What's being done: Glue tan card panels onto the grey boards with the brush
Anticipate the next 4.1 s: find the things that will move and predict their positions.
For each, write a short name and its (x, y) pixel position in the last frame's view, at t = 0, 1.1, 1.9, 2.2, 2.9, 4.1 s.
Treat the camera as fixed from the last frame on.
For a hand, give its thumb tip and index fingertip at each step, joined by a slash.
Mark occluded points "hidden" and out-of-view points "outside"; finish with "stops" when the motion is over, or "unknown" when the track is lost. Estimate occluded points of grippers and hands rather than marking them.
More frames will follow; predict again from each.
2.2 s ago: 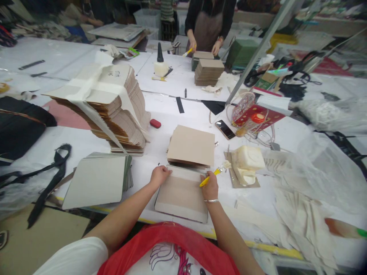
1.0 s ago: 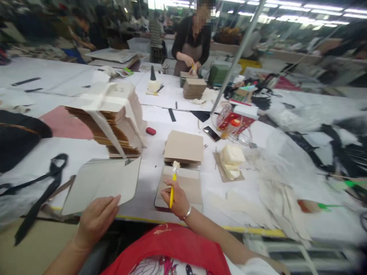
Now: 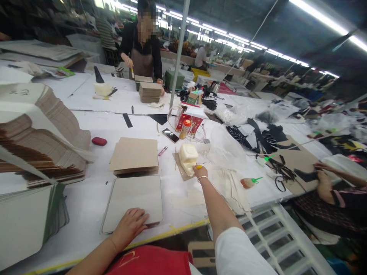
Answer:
yellow glue brush: (197, 167) hidden (157, 138) (166, 158) (167, 181) (163, 197)
tan card panel: (135, 154) (135, 154) (135, 154) (135, 151) (130, 166) (135, 194)
left hand: (145, 224)/(148, 217) (137, 167)/(141, 160) (138, 164)/(138, 160) (136, 164)/(136, 162) (108, 180)/(107, 173) (108, 207)/(103, 216)

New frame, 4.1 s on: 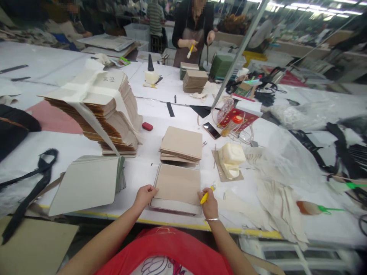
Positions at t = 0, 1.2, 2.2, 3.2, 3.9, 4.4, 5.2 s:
yellow glue brush: (206, 196) (203, 192) (228, 189) (224, 210) (222, 187) (202, 176) (217, 183)
white fabric strip: hidden hidden hidden (221, 210) (191, 185) (180, 170) (179, 171)
left hand: (157, 189)/(153, 195) (156, 187)/(154, 188) (157, 193)/(166, 188) (166, 193)/(168, 185) (179, 190)/(177, 190) (165, 169)/(161, 172) (123, 185)/(117, 173)
right hand: (200, 192)/(203, 192) (197, 192)/(200, 189) (223, 185)/(221, 185) (221, 206)/(221, 204) (212, 182)/(218, 179) (196, 174)/(199, 172) (206, 180)/(213, 175)

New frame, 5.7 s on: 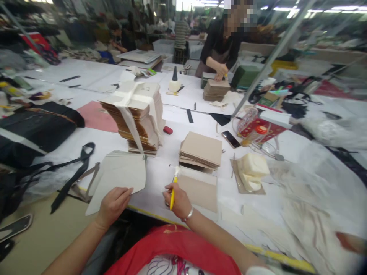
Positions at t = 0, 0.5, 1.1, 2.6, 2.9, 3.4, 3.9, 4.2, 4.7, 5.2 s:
yellow glue brush: (173, 191) (219, 203) (215, 145) (238, 187) (237, 194) (227, 207) (225, 205) (224, 205) (220, 203) (224, 199)
grey board: (122, 176) (191, 191) (190, 211) stops
tan card panel: (202, 148) (202, 148) (202, 148) (208, 147) (203, 165) (196, 189) stops
left hand: (130, 197)/(136, 190) (181, 209)/(185, 205) (208, 174)/(212, 165) (204, 159)/(201, 155) (198, 175)/(194, 169) (175, 189)/(173, 195) (176, 188)/(171, 194) (177, 188)/(171, 194) (177, 188)/(171, 193) (174, 188)/(171, 188)
right hand: (167, 193)/(168, 188) (212, 203)/(214, 200) (216, 143)/(212, 146) (233, 183)/(233, 180) (228, 189)/(232, 188) (219, 204)/(221, 203) (218, 202)/(220, 201) (218, 202)/(220, 201) (217, 202)/(218, 199) (217, 198)/(221, 195)

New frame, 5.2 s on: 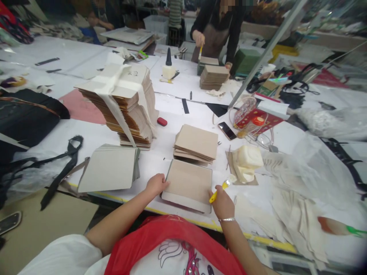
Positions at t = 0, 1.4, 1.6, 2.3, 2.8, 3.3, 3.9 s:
yellow glue brush: (219, 192) (226, 215) (239, 216) (260, 193) (227, 184) (222, 180) (214, 174)
white fabric strip: hidden (233, 216) (238, 213) (222, 188) (209, 182) (195, 176) (193, 167)
left hand: (168, 182)/(165, 182) (175, 188)/(180, 185) (182, 189)/(186, 180) (212, 187)/(211, 182) (201, 189)/(210, 177) (183, 178)/(181, 179) (178, 165)/(174, 167)
right hand: (211, 191)/(215, 188) (225, 215)/(223, 211) (234, 211)/(234, 209) (247, 186)/(254, 185) (218, 179)/(222, 181) (213, 176)/(218, 177) (208, 172)/(210, 171)

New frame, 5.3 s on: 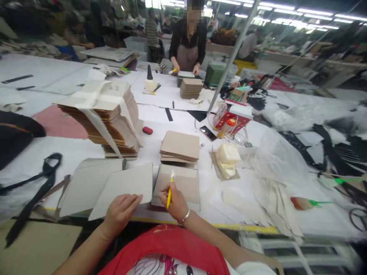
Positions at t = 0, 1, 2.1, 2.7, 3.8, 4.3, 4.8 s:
yellow glue brush: (170, 192) (243, 170) (225, 147) (184, 127) (219, 158) (200, 154) (203, 171)
grey board: (125, 189) (177, 205) stops
tan card panel: (181, 144) (181, 144) (181, 144) (181, 144) (181, 146) (185, 133) (182, 147)
left hand: (133, 206)/(143, 198) (175, 209)/(183, 198) (185, 155)/(185, 153) (186, 154)/(186, 151) (184, 159)/(185, 160) (177, 134)/(178, 136) (169, 152)/(163, 147)
right hand: (163, 195)/(166, 190) (242, 167)/(245, 165) (213, 140)/(211, 143) (181, 126)/(181, 129) (215, 152)/(213, 149) (195, 150)/(196, 151) (195, 167)/(200, 167)

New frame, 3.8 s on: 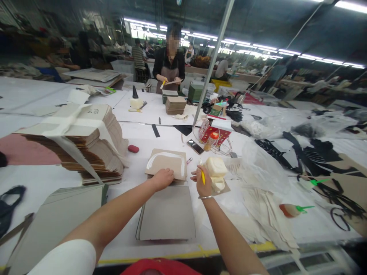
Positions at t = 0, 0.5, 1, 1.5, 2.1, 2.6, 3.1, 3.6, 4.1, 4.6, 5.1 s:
yellow glue brush: (203, 176) (184, 173) (188, 192) (202, 219) (196, 211) (193, 209) (193, 207) (174, 194) (206, 198) (202, 232) (201, 235)
tan card panel: (167, 163) (168, 152) (166, 167) (172, 209) (168, 209) stops
left hand: (170, 179)/(171, 180) (157, 156)/(159, 158) (151, 175)/(144, 170) (139, 215)/(137, 209) (144, 215)/(141, 222) (146, 213)/(141, 220) (147, 213)/(141, 219) (150, 217)/(156, 212) (147, 219)/(156, 213) (150, 219)/(157, 213) (153, 219)/(155, 214)
right hand: (198, 170)/(197, 167) (179, 170)/(181, 170) (181, 188)/(186, 187) (194, 218)/(198, 216) (189, 209)/(192, 208) (189, 207)/(191, 206) (189, 206)/(191, 204) (173, 187)/(170, 189) (202, 194)/(200, 193) (201, 232)/(198, 230) (200, 236)/(197, 233)

